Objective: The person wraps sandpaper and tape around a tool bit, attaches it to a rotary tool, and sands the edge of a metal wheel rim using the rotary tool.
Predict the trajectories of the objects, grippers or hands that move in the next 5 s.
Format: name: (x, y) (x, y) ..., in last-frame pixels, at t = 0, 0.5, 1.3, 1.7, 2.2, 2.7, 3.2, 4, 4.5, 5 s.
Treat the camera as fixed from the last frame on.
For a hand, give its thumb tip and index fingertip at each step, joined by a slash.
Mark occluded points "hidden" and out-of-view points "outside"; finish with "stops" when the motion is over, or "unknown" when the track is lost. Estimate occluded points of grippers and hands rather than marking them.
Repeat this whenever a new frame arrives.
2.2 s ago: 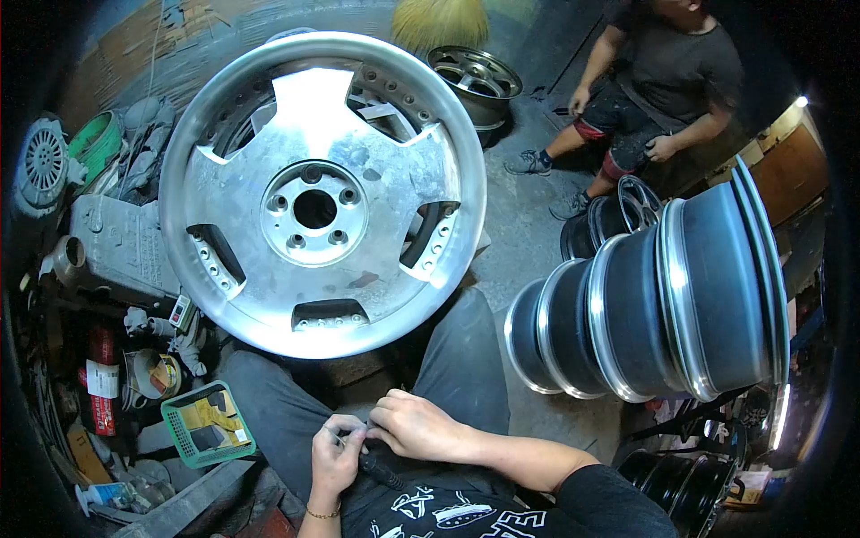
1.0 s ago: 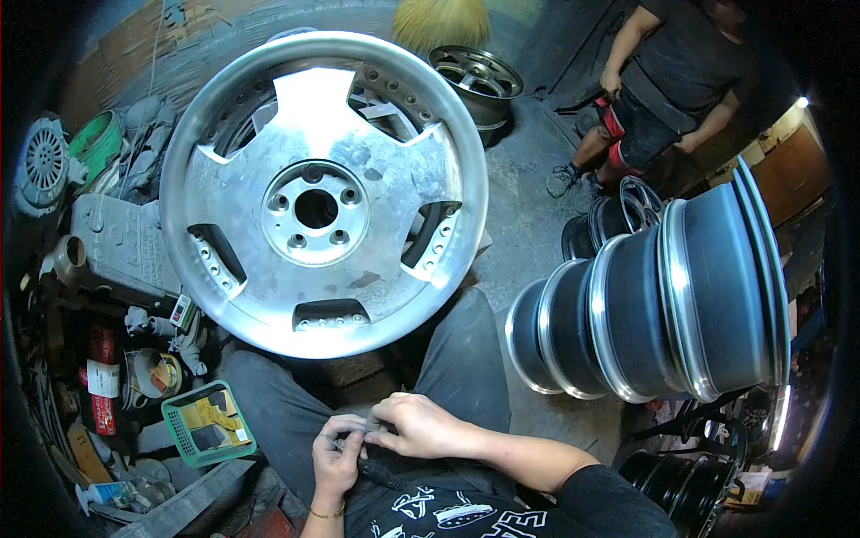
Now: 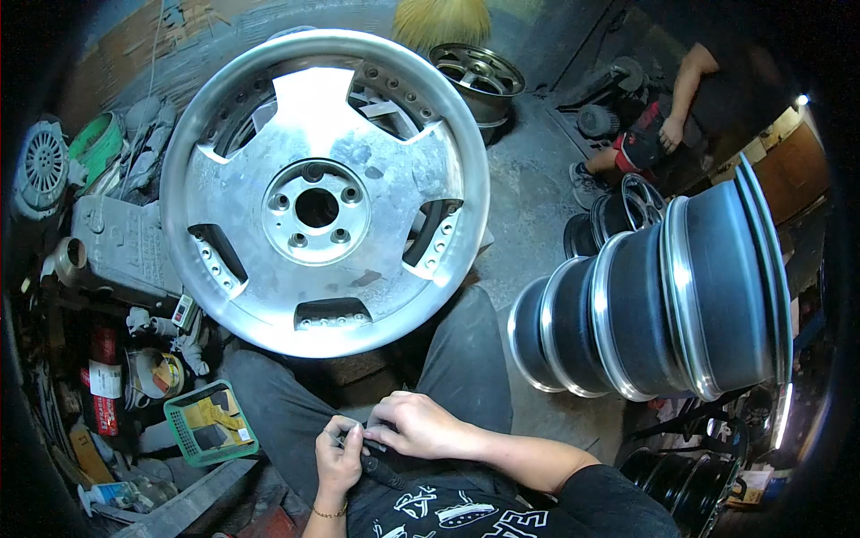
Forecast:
small metal tool bit: (343, 436) (344, 440) (342, 439) (344, 438) (346, 434) (348, 432) (332, 435) (312, 432) (309, 437) (313, 445)
short gray sandpaper strip: (371, 426) (369, 432) (372, 423) (374, 422) (373, 421) (374, 419) (366, 454) (337, 431) (325, 446) (329, 456)
left hand: (361, 428)/(361, 431) (364, 432)/(365, 435) (364, 431)/(363, 428) (363, 430)/(363, 429) (362, 426)/(363, 427) (366, 428)/(364, 425) (352, 423)/(349, 418) (305, 430)/(298, 427) (316, 438)/(313, 431) (324, 450)/(318, 431)
right hand: (371, 435)/(381, 429) (371, 437)/(382, 432) (372, 435)/(378, 421) (375, 433)/(380, 424) (375, 431)/(380, 423) (374, 430)/(380, 420) (360, 470)/(366, 448) (351, 441)/(339, 426) (342, 452)/(338, 445) (342, 456)/(339, 448)

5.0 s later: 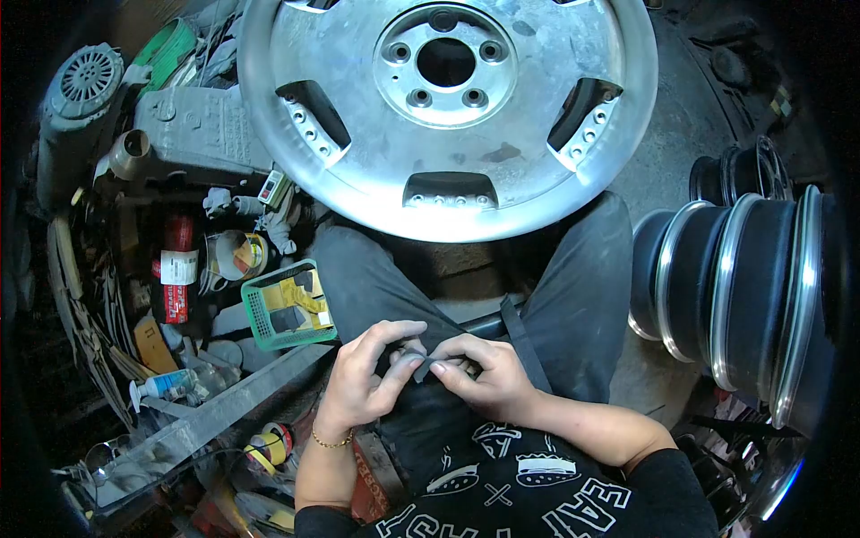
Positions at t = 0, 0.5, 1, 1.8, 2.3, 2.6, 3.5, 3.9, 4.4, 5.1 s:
small metal tool bit: (404, 352) (403, 358) (401, 360) (402, 367) stops
left hand: (417, 360)/(416, 335) (413, 366)/(412, 352) (408, 370)/(405, 357) (418, 371)/(415, 362) (423, 374)/(417, 366) (422, 374)/(418, 367) (433, 373)/(424, 367) (431, 373)/(426, 366) (432, 373)/(431, 365) (431, 374)/(424, 371)

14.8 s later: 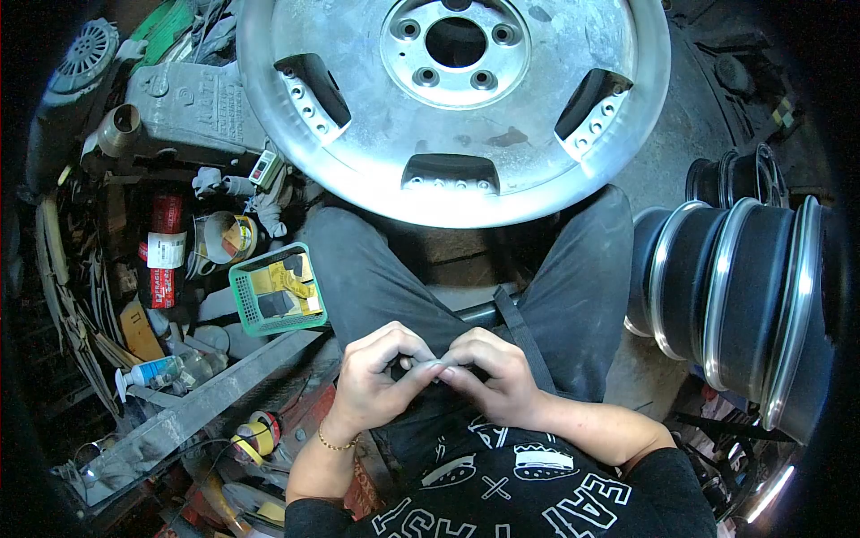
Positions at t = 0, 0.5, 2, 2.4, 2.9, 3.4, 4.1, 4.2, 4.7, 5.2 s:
small metal tool bit: (411, 362) (415, 363) (434, 365) (435, 355) (444, 344) (437, 344) (432, 344) (433, 344) (438, 340) (431, 344)
short gray sandpaper strip: (443, 364) (448, 367) (450, 367) (450, 353) (459, 348) stops
left hand: (439, 367)/(424, 364) (444, 365)/(431, 360) (444, 367)/(440, 358) (449, 362)/(444, 350) (448, 354)/(448, 344) (449, 347)/(441, 343) (449, 346)/(435, 343) (449, 344)/(437, 341) (454, 346)/(442, 339) (447, 345)/(441, 337)
right hand: (442, 379)/(443, 364) (450, 373)/(445, 365) (449, 378)/(454, 359) (456, 362)/(455, 356) (457, 363)/(461, 350) (460, 354)/(457, 349) (453, 361)/(455, 347) (453, 359)/(455, 346) (461, 353)/(460, 342) (460, 356)/(462, 343)

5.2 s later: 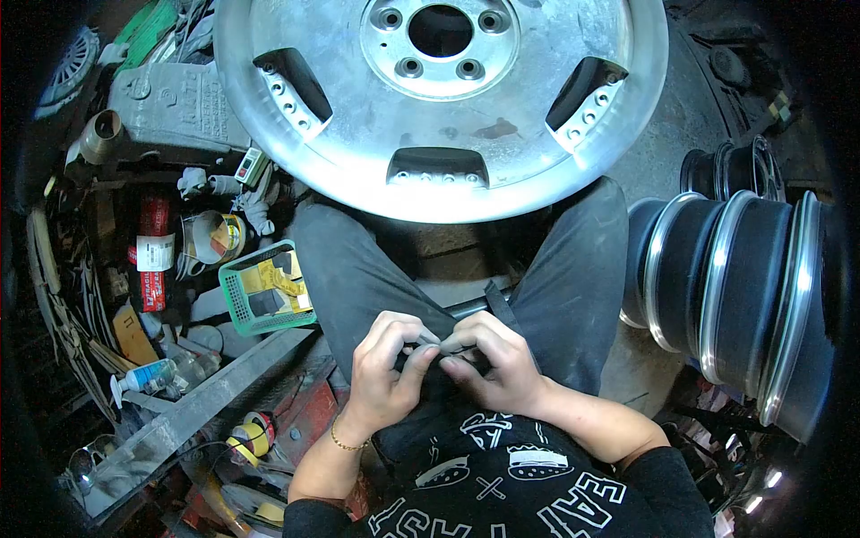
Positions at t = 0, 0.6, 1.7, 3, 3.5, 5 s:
small metal tool bit: (418, 347) (420, 347) (418, 346) (418, 351) (421, 346) (436, 339)
left hand: (435, 348)/(428, 340) (445, 347)/(428, 344) (443, 346)/(432, 343) (443, 347)/(431, 346) (443, 347)/(438, 339) (228, 455)/(222, 458)

